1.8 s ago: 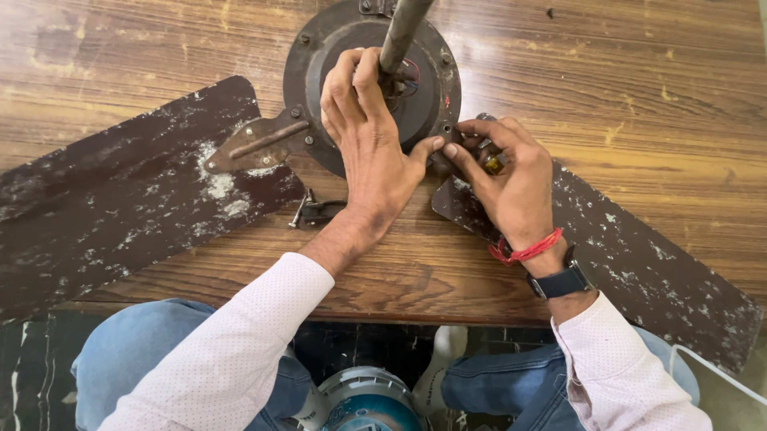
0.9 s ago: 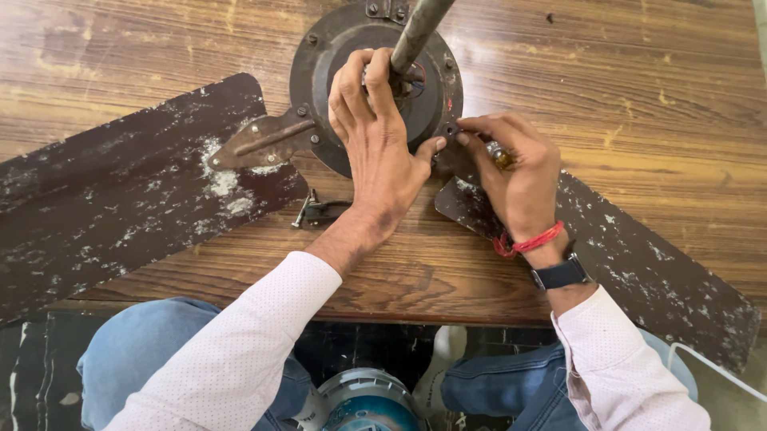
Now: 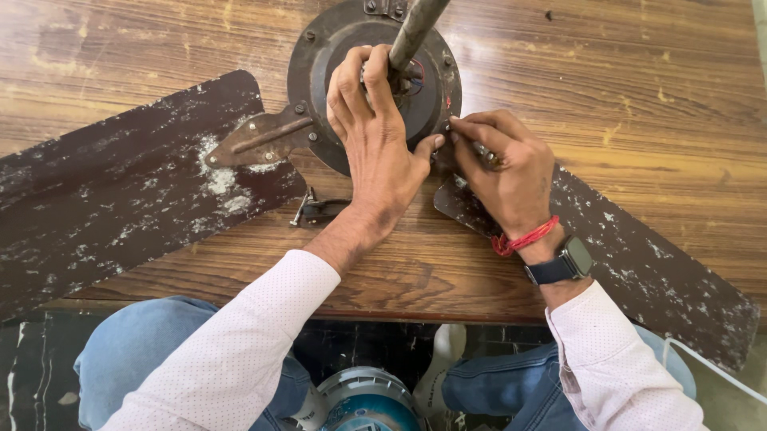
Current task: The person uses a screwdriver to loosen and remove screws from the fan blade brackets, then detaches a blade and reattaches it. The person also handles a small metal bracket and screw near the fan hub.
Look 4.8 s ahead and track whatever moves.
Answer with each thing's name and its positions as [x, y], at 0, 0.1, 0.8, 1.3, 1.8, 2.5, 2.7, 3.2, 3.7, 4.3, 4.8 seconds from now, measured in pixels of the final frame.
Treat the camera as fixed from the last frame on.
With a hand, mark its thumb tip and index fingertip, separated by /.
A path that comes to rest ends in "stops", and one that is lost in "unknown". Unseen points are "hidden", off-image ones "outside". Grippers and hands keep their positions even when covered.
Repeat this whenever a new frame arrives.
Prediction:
yellow screwdriver: [490, 157] [489, 155] [532, 127] [529, 140] [511, 107] [500, 114] stops
right hand: [456, 137]/[454, 125] [455, 135]/[455, 123] [514, 126]/[494, 92] [556, 89]/[545, 68] [517, 94]/[551, 77] [500, 111]/[533, 94] [499, 113]/[531, 94] [498, 113]/[536, 91] [490, 118]/[523, 101] [493, 117]/[526, 101] [496, 113]/[530, 98]

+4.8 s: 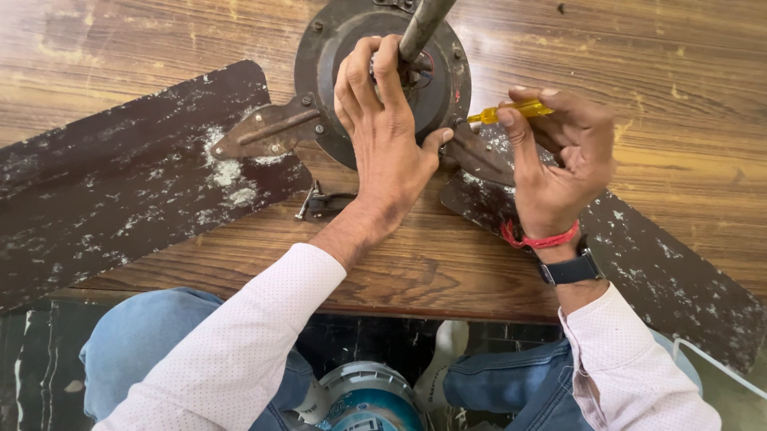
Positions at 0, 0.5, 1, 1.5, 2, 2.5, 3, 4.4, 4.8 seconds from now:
yellow screwdriver: [508, 113] [504, 112] [501, 108] [498, 108] [492, 111] [496, 108] stops
right hand: [510, 111]/[547, 95] [501, 114]/[530, 86] [504, 110]/[537, 88] [504, 115]/[529, 94] [506, 120]/[520, 116] [517, 112]/[531, 108] [516, 109]/[535, 102] stops

